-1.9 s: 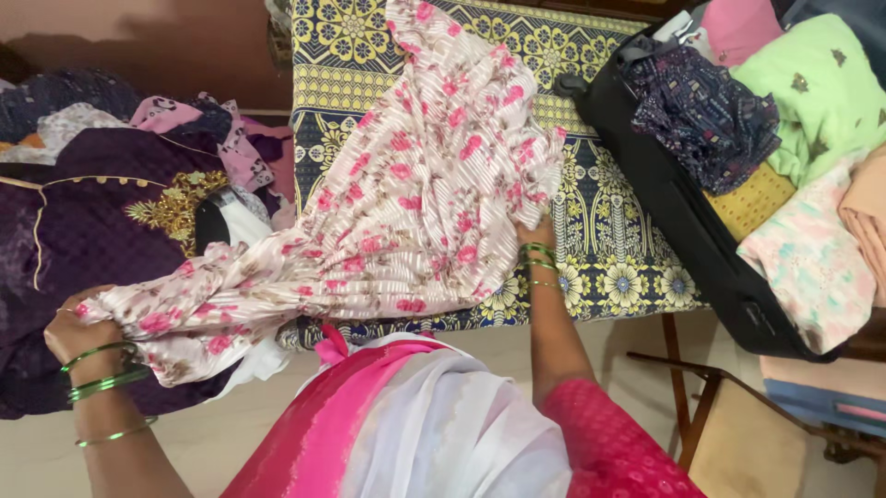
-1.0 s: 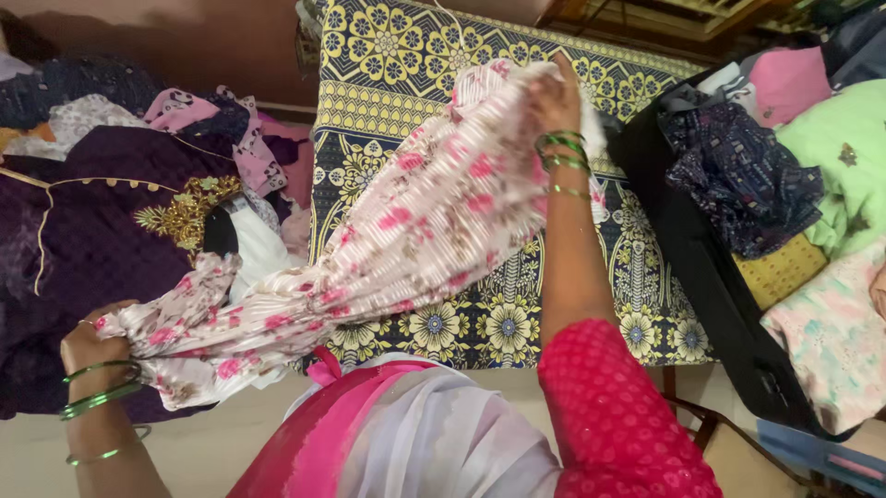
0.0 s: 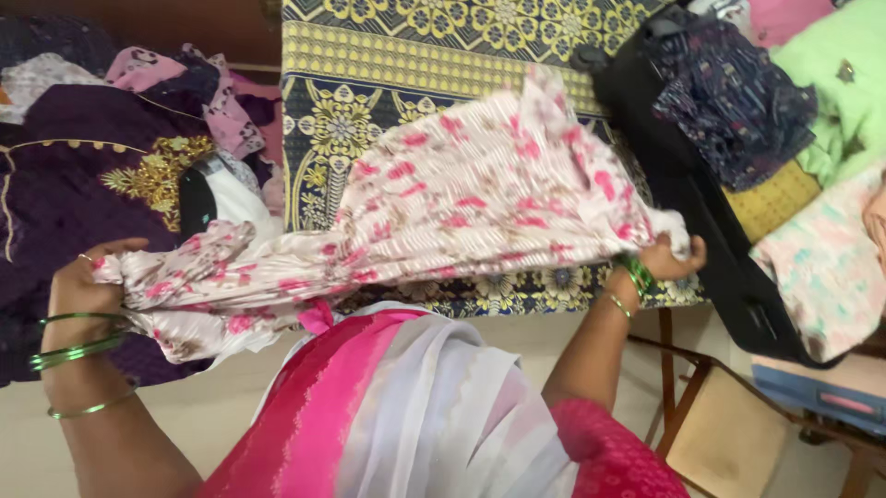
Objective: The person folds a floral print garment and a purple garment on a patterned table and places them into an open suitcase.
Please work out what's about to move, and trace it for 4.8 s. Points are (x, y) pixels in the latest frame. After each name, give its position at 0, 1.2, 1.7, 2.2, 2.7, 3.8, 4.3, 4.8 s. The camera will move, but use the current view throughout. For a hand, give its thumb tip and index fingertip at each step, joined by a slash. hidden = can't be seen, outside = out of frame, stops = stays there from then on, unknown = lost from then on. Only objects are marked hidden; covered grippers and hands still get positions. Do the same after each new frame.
white and pink floral garment: (436, 214) (400, 241) (488, 207) (485, 205) (484, 225) (525, 224) (494, 207) (496, 207)
left hand: (124, 293)/(143, 251) (161, 246)/(123, 188) (480, 281)/(500, 239) (447, 299)/(441, 226) (389, 283)/(402, 249) (615, 176)/(641, 71) (414, 231)/(380, 205) (424, 250)/(418, 228)
right hand: (665, 234)/(700, 237) (439, 217)/(455, 187) (486, 236)/(484, 225) (482, 239)/(472, 226) (455, 235)/(451, 201) (465, 250)/(463, 240) (494, 241)/(490, 228) (474, 245)/(456, 236)

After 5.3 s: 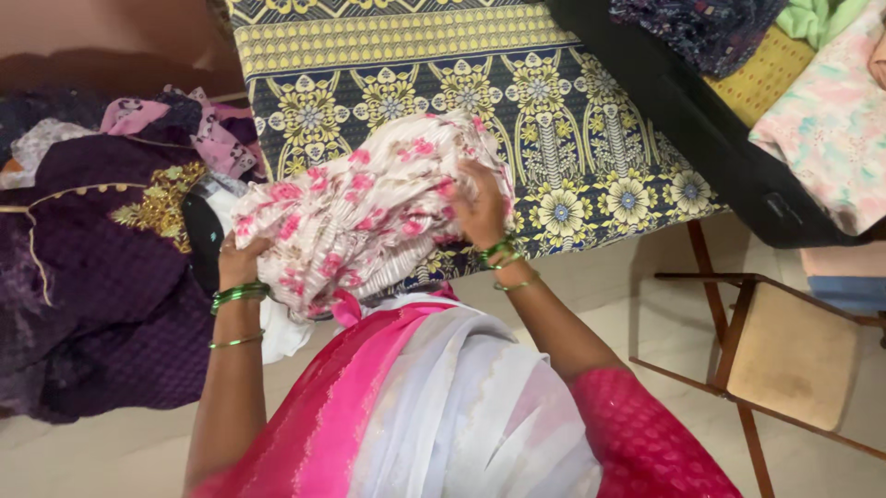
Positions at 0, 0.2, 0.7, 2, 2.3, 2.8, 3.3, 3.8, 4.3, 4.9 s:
white and pink floral garment: (371, 205) (365, 206) (412, 178) (418, 165) (424, 170) (425, 184) (439, 170) (786, 3) outside outside
left hand: (272, 243)/(256, 223) (266, 230)/(239, 207) (382, 144)/(337, 108) (408, 203)/(372, 163) (401, 185)/(365, 162) (404, 209)/(371, 173) (418, 169)/(391, 141) outside outside (763, 85)/(815, 22)
right hand: (456, 190)/(462, 167) (367, 227)/(376, 174) (409, 212)/(403, 186) (454, 183)/(478, 145) (473, 176)/(491, 167) (458, 209)/(464, 191) (488, 173)/(476, 164) (792, 93)/(816, 60) outside (772, 86)/(812, 18)

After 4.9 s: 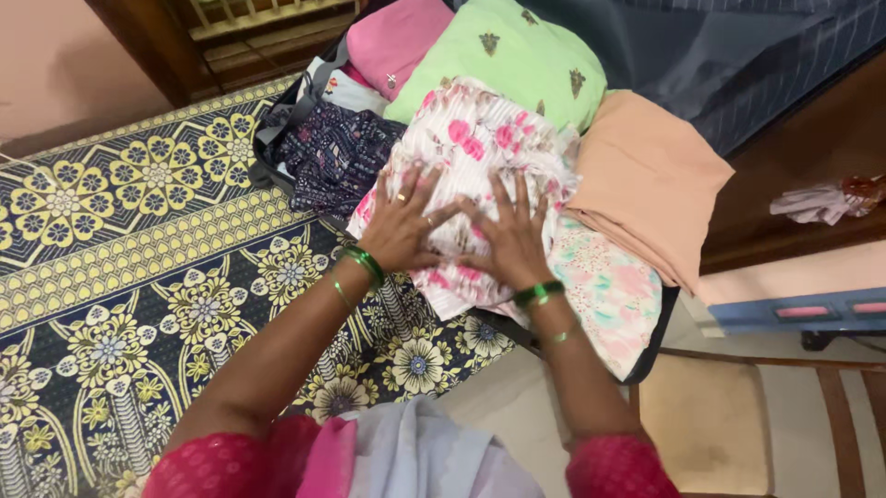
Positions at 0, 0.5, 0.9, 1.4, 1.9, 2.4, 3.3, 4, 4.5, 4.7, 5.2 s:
white and pink floral garment: (468, 180) (464, 184) (459, 169) (441, 197) (447, 200) (437, 197) (436, 178) (485, 118) stops
left hand: (446, 269)/(461, 205) (422, 263)/(455, 194) (421, 243)/(449, 187) (412, 242)/(366, 164) (422, 227)/(372, 162) (399, 224)/(327, 171) (389, 286)/(352, 242) (286, 420)/(259, 379) outside outside outside
right hand: (456, 267)/(457, 203) (440, 259)/(459, 195) (450, 250)/(451, 204) (444, 192)/(459, 137) (446, 197)/(462, 142) (444, 192)/(464, 139) (443, 194)/(464, 137) (318, 397)/(324, 341) outside/(141, 478) outside outside/(54, 491)

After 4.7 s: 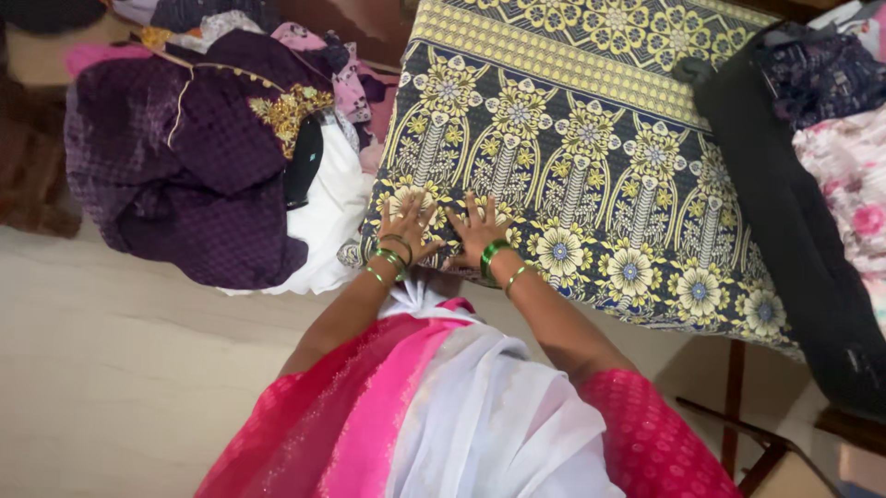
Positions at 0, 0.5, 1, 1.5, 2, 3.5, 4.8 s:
purple dress with gold embroidery: (191, 155) (191, 155) (191, 155) (197, 157) (213, 150) (543, 152) (531, 164)
left hand: (442, 247)/(433, 207) (359, 210)/(332, 193) (282, 188)/(265, 179) (273, 127)/(269, 120) (353, 190)/(329, 127) unknown
right hand: (444, 266)/(450, 209) (442, 241)/(439, 178) (462, 243)/(460, 176) (460, 232)/(458, 178) (380, 145)/(392, 135) outside (746, 293)/(795, 303)

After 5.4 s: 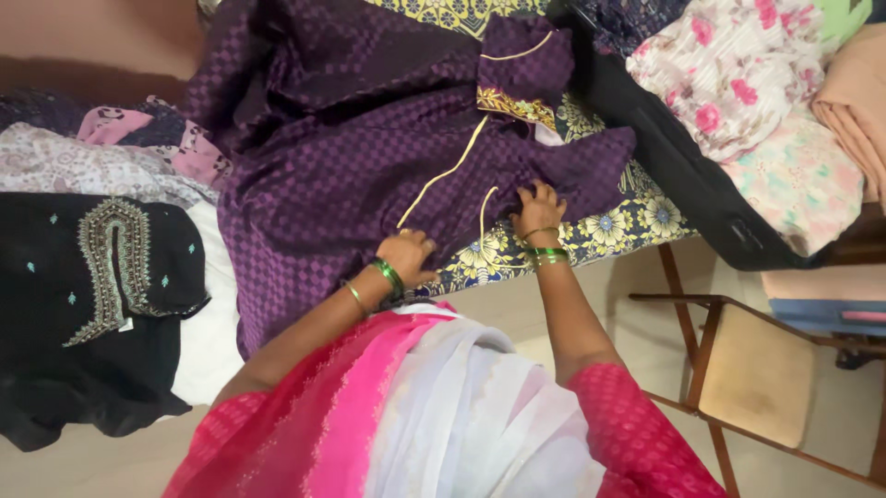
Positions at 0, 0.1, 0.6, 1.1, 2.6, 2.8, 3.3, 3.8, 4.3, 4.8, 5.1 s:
purple dress with gold embroidery: (388, 152) (387, 150) (359, 155) (355, 134) outside outside (339, 125) (333, 131) (324, 127) (342, 133) (338, 137)
left hand: (434, 279)/(428, 248) (419, 288)/(419, 252) (371, 251)/(377, 238) (273, 200)/(284, 185) outside (9, 142)/(13, 72) (197, 286)/(210, 269) (147, 249)/(146, 227) (411, 231)/(412, 200) (283, 208)/(277, 205) (325, 228)/(337, 233)
right hand: (514, 216)/(520, 192) (516, 208)/(520, 194) (563, 164)/(576, 165) (614, 168)/(604, 155) outside (654, 70)/(651, 53) (569, 188)/(561, 180) (562, 183)/(568, 166) (416, 230)/(411, 214) (492, 216)/(506, 175) (481, 192)/(492, 152)

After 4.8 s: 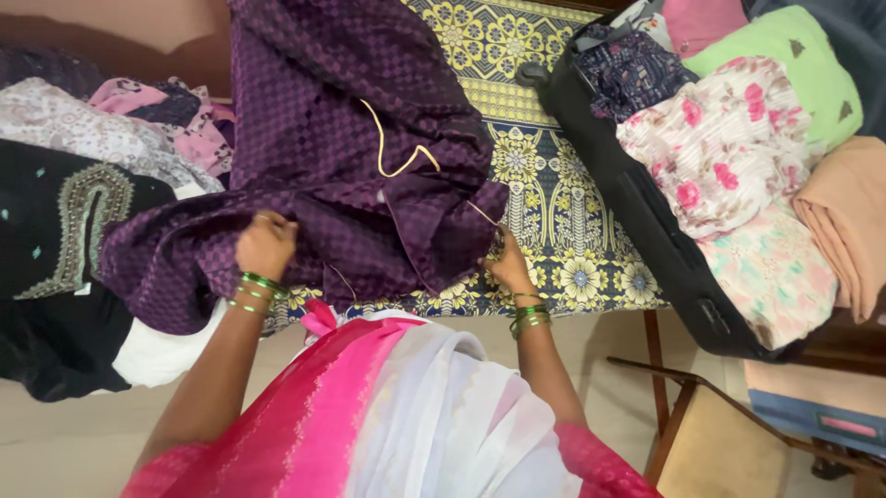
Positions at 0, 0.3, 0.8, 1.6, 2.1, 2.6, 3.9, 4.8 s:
purple dress with gold embroidery: (353, 166) (350, 168) (350, 174) (356, 245) (411, 334) (507, 422) outside outside
left hand: (284, 227)/(279, 223) (321, 250)/(332, 257) (364, 287)/(352, 282) (324, 418)/(309, 397) outside outside (382, 465)/(404, 461) outside
right hand: (482, 264)/(501, 228) (476, 240)/(491, 204) (456, 241)/(463, 217) (499, 386)/(500, 371) (649, 493)/(657, 467) outside outside outside

